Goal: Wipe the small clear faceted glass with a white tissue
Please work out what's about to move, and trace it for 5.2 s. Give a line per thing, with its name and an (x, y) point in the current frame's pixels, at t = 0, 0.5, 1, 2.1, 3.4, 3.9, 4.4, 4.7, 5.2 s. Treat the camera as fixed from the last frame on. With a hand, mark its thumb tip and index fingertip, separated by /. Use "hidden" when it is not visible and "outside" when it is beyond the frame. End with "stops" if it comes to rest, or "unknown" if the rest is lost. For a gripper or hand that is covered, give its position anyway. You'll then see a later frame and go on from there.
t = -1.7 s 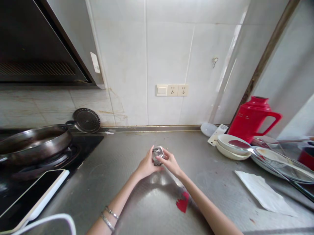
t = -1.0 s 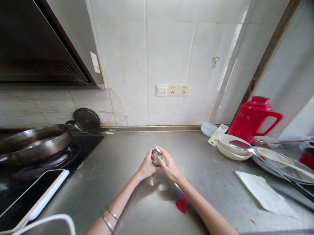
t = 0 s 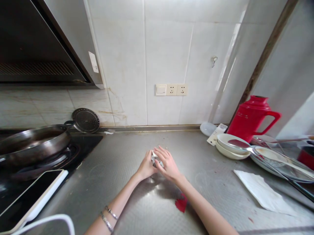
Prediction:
small folded white tissue: (155, 155) (158, 151) (157, 150) (157, 151) (159, 150) (161, 151) (156, 153) (159, 151) (159, 152)
left hand: (160, 167)/(158, 153) (161, 166)/(157, 151) (161, 162)/(156, 151) (161, 159)/(159, 154) (158, 155)/(159, 155) (163, 167)/(154, 147) (162, 166)/(156, 151) (165, 170)/(159, 151) (165, 169)/(159, 152)
right hand: (156, 161)/(152, 151) (159, 159)/(154, 149) (158, 159)/(154, 148) (161, 157)/(155, 150) (153, 166)/(156, 146) (155, 159)/(154, 149) (156, 162)/(153, 149) (161, 155)/(156, 149) (161, 154)/(155, 150)

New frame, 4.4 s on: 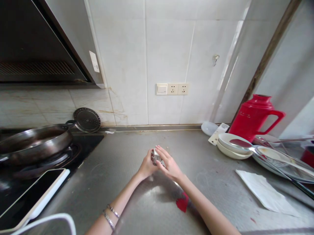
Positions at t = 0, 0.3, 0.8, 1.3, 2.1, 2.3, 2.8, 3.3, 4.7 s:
small folded white tissue: (156, 153) (160, 151) (160, 152) (157, 154) (158, 152) (160, 150) (157, 153) (158, 151) (163, 147)
right hand: (157, 161)/(154, 149) (161, 155)/(157, 149) (162, 154)/(156, 150) (160, 157)/(154, 150) (160, 155)/(156, 149) (163, 152)/(158, 147) (160, 156)/(155, 150) (160, 154)/(156, 149) (157, 158)/(157, 145)

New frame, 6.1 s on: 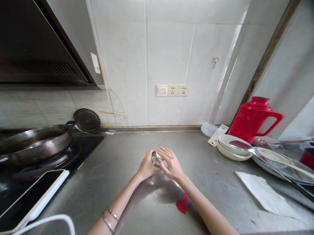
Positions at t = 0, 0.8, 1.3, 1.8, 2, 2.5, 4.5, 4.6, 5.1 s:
left hand: (162, 167)/(158, 152) (163, 164)/(158, 153) (164, 164)/(158, 153) (164, 163)/(159, 154) (160, 158)/(157, 154) (156, 156)/(155, 148) (161, 170)/(159, 151) (161, 169)/(159, 150) (163, 167)/(158, 150)
right hand: (159, 161)/(155, 153) (160, 161)/(155, 151) (161, 161)/(156, 150) (161, 158)/(156, 148) (158, 160)/(156, 147) (154, 166)/(157, 146) (161, 159)/(157, 152) stops

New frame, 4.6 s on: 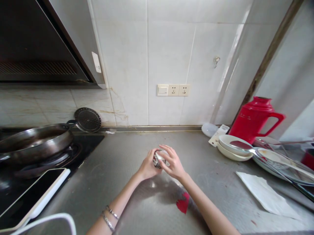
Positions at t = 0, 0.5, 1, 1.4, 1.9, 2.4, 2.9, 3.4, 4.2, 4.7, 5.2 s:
small folded white tissue: (159, 156) (159, 154) (159, 153) (160, 152) (160, 151) (160, 153) (161, 151) stops
left hand: (161, 168)/(160, 150) (163, 167)/(159, 149) (163, 166)/(157, 149) (163, 164)/(156, 149) (163, 163)/(156, 148) (163, 163)/(156, 148) (163, 163)/(157, 149) (163, 164)/(157, 150) (162, 157)/(158, 151) (163, 171)/(155, 147) (162, 167)/(156, 150)
right hand: (160, 160)/(156, 153) (159, 160)/(156, 152) (158, 159)/(156, 152) (159, 156)/(157, 150) (160, 156)/(158, 150) (158, 159)/(156, 153) (162, 153)/(159, 148) (163, 151)/(160, 148) (158, 166)/(158, 144) (158, 162)/(159, 147) (156, 167)/(157, 148)

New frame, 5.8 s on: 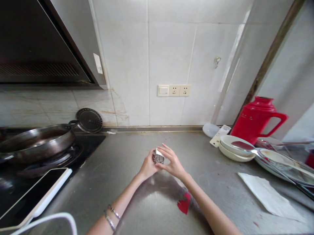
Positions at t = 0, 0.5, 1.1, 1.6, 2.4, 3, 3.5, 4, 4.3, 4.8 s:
right hand: (157, 165)/(156, 150) (157, 163)/(155, 151) (160, 161)/(154, 154) (164, 157)/(159, 151) (162, 157)/(157, 150) (162, 157)/(157, 151) (164, 151)/(159, 148) (159, 159)/(159, 147) (159, 155)/(157, 149) (158, 161)/(157, 148)

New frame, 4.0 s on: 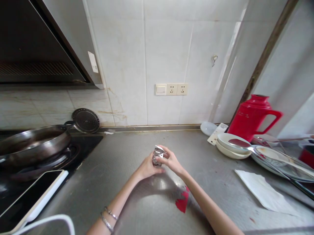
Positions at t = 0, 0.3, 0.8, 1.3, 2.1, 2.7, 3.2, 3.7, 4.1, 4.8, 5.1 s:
small folded white tissue: (159, 147) (161, 149) (156, 150) (156, 152) (157, 151) (156, 154) (157, 148) (161, 148) (159, 149) (158, 149) (155, 154)
left hand: (164, 171)/(162, 152) (163, 167)/(156, 147) (162, 162)/(156, 151) (163, 163)/(157, 151) (164, 165)/(158, 151) (161, 162)/(157, 153) (162, 160)/(156, 153) (163, 169)/(153, 146) (162, 165)/(155, 149) (164, 166)/(157, 151) (163, 165)/(158, 150)
right hand: (156, 158)/(156, 147) (156, 155)/(155, 148) (156, 161)/(154, 148) (158, 159)/(154, 150) (159, 157)/(154, 148) (158, 162)/(153, 151) (159, 155)/(156, 147) (157, 155)/(156, 147) (156, 155)/(154, 148) (160, 155)/(156, 148) (157, 161)/(152, 152)

